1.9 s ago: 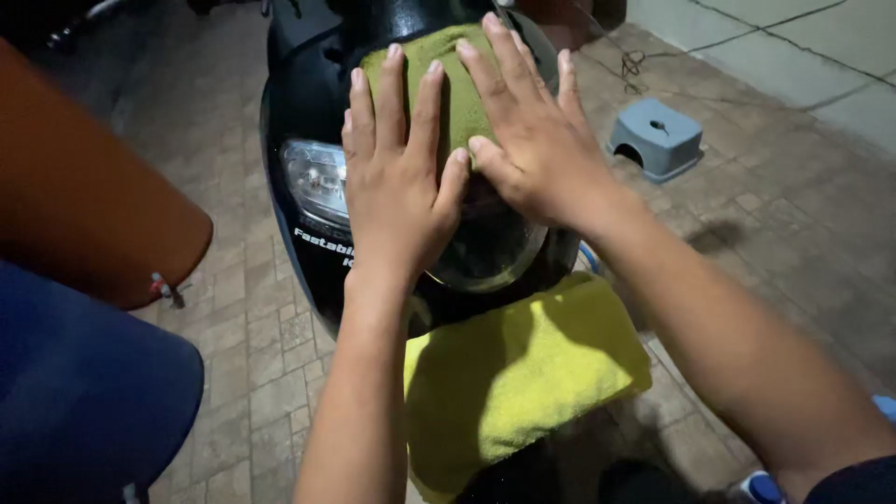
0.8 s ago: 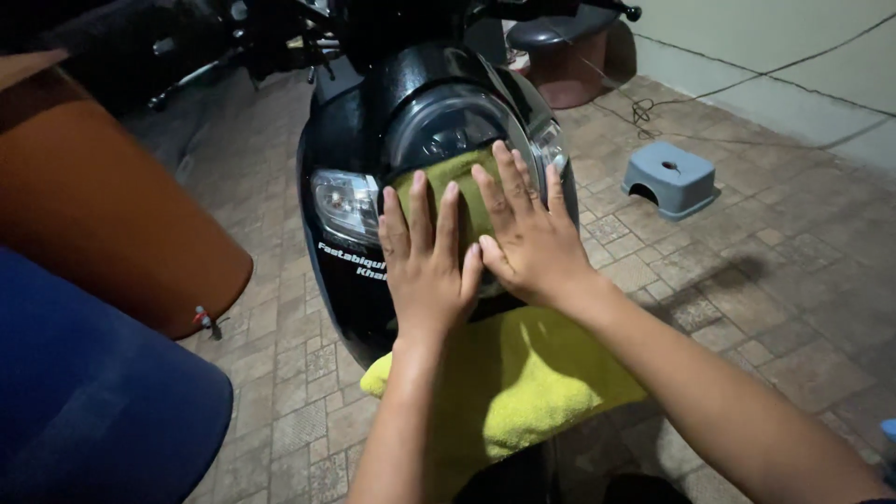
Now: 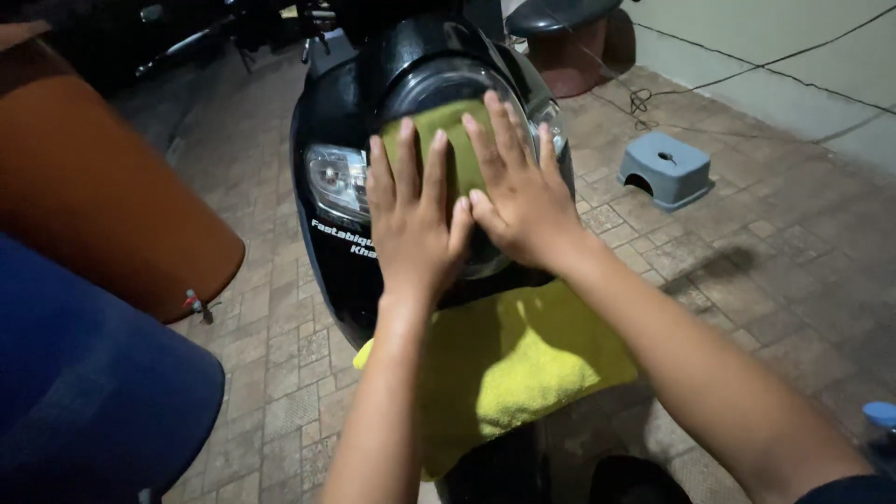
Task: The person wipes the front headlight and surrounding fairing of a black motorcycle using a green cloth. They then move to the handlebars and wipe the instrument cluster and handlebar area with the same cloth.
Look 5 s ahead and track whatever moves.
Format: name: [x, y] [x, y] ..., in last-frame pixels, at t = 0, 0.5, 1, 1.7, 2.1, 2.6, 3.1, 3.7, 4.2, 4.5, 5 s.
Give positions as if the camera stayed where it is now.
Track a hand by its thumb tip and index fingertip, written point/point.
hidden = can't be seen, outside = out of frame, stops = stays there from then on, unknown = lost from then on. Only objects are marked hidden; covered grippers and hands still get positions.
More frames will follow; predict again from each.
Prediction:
olive green microfiber cloth: [451, 165] [449, 192] [447, 134] [445, 212] [439, 168] [459, 225] [458, 241] [452, 191] [456, 187] [453, 173] [465, 237]
left hand: [470, 201]/[442, 136] [424, 221]/[433, 167] [416, 165]/[403, 108] [372, 211]/[348, 164] [379, 213]/[359, 167] [387, 218]/[367, 171] stops
right hand: [471, 198]/[465, 118] [423, 204]/[426, 134] [415, 155]/[407, 92] [407, 237]/[406, 181] [401, 196]/[392, 130] [418, 247]/[409, 191] [421, 264]/[407, 216] [415, 218]/[409, 155] [415, 210]/[412, 144] [413, 193]/[410, 127] [422, 258]/[419, 202]

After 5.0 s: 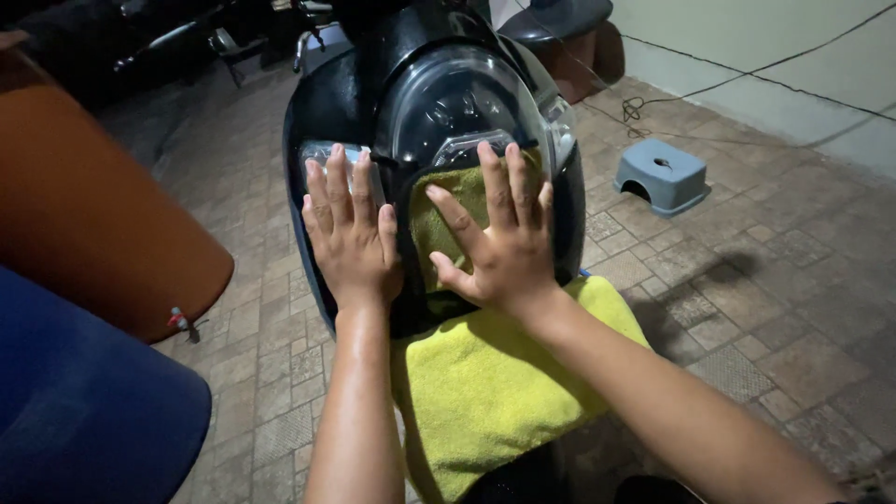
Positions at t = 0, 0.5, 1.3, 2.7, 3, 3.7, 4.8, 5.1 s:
olive green microfiber cloth: [477, 228] [448, 102] [481, 227] [468, 227] [457, 181] [452, 196] [468, 159] [483, 224]
right hand: [430, 253]/[427, 190] [403, 133]/[398, 58] [436, 260]/[439, 193] [423, 268]/[413, 199] [407, 224]/[395, 141] [407, 238]/[390, 168] [421, 191]/[420, 110] [437, 258]/[441, 187]

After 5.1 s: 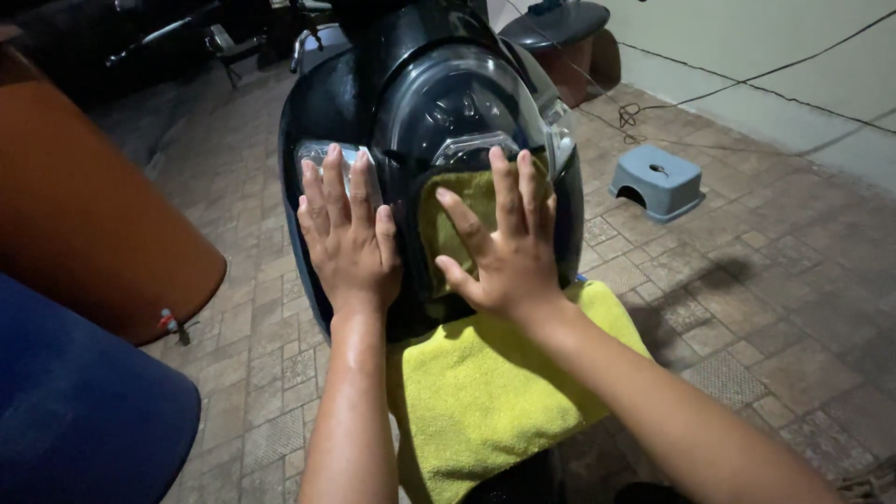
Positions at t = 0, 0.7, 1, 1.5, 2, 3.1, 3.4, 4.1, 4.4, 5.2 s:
olive green microfiber cloth: [483, 228] [460, 133] [463, 129] [491, 238] [472, 149] [521, 178] [493, 104] [521, 228] [511, 155] [526, 242]
left hand: [385, 209]/[360, 156] [383, 211]/[359, 159] [386, 213]/[360, 160] [385, 212]/[363, 159] [409, 193]/[380, 132] [453, 184]/[439, 127] [451, 183]/[440, 121] [453, 180]/[442, 120] [456, 179]/[444, 119] [454, 191]/[448, 119]
right hand: [437, 260]/[443, 191] [412, 164]/[407, 80] [414, 157]/[413, 81] [443, 269]/[447, 205] [433, 188]/[428, 100] [481, 224]/[480, 143] [460, 133]/[456, 55] [478, 262]/[497, 196] [478, 187]/[477, 110] [480, 276]/[493, 214]

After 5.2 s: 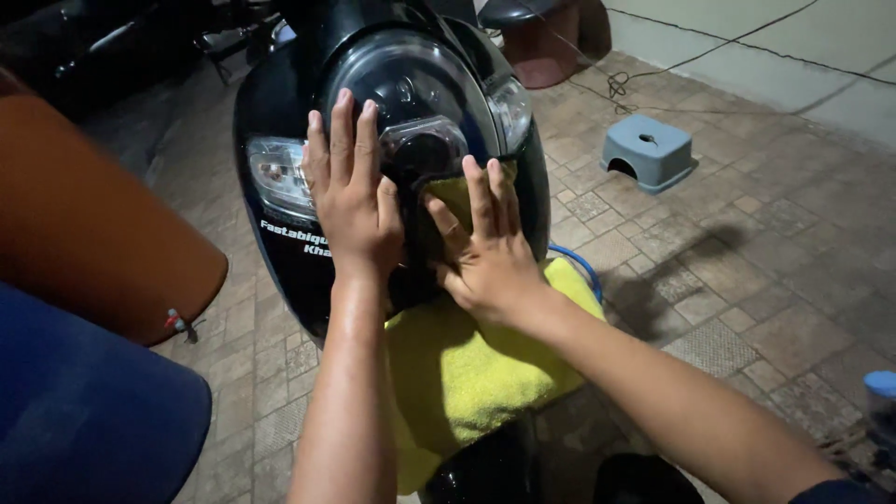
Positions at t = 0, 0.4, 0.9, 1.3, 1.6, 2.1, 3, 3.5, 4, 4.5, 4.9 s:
olive green microfiber cloth: [466, 224] [437, 185] [460, 229] [450, 228] [448, 235] [424, 209] [442, 253] [460, 239] [445, 246] [420, 162] [444, 237]
left hand: [387, 179]/[369, 108] [386, 225]/[362, 165] [423, 263]/[430, 198] [443, 262]/[434, 210] [449, 281]/[428, 218] [405, 247]/[392, 179] [411, 299]/[421, 241] [457, 289]/[451, 232] [413, 286]/[422, 231] [394, 222]/[382, 129] [421, 299]/[420, 223]
right hand: [428, 260]/[427, 199] [409, 226]/[386, 147] [425, 265]/[414, 200] [460, 254]/[439, 191] [449, 266]/[430, 207] [429, 246]/[403, 174] [449, 284]/[423, 232] [481, 271]/[447, 225] [439, 290]/[424, 219] [414, 190]/[392, 120] [439, 273]/[420, 216]

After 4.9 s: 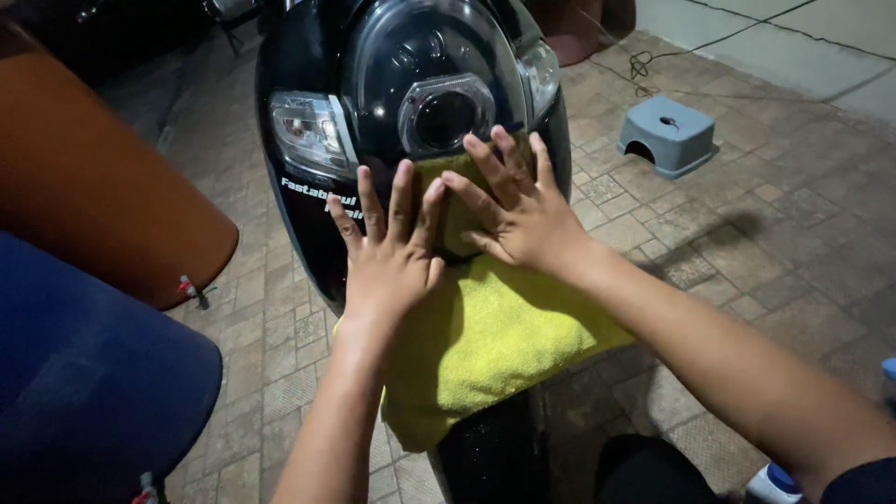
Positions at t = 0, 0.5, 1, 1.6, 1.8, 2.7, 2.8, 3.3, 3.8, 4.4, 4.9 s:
olive green microfiber cloth: [465, 200] [444, 198] [434, 199] [415, 166] [409, 160] [348, 211] [349, 214] [310, 190] [315, 203] [309, 210] [289, 192]
left hand: [438, 264]/[441, 184] [410, 248]/[422, 171] [411, 248]/[404, 164] [398, 223]/[374, 139] [391, 224]/[364, 139] [401, 240]/[345, 180] [399, 241]/[344, 180] [347, 221]/[283, 165] [371, 217]/[320, 174] [375, 232]/[308, 177] [342, 207]/[269, 161]
right hand: [458, 237]/[443, 176] [432, 228]/[425, 161] [429, 229]/[409, 165] [402, 211]/[384, 130] [398, 207]/[367, 128] [359, 205]/[332, 162] [355, 210]/[329, 150] [345, 211]/[337, 140] [343, 206]/[338, 137] [335, 217]/[336, 136] [334, 220]/[338, 137]

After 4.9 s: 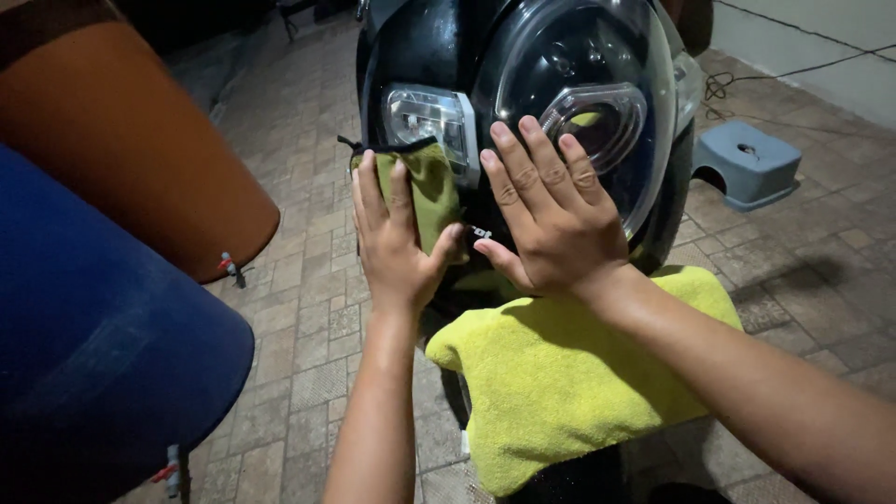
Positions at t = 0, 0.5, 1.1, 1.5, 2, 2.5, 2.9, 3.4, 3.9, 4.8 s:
olive green microfiber cloth: [409, 202] [440, 234] [430, 216] [433, 219] [441, 228] [414, 207] [438, 229] [409, 206] [437, 232] [433, 233]
left hand: [458, 222]/[397, 167] [492, 258]/[466, 200] [478, 228]/[432, 178] [478, 232]/[440, 179] [494, 255]/[468, 192] [438, 216]/[398, 167] [490, 252]/[465, 188] [431, 214]/[395, 166] [491, 260]/[461, 200] [484, 259]/[446, 195]

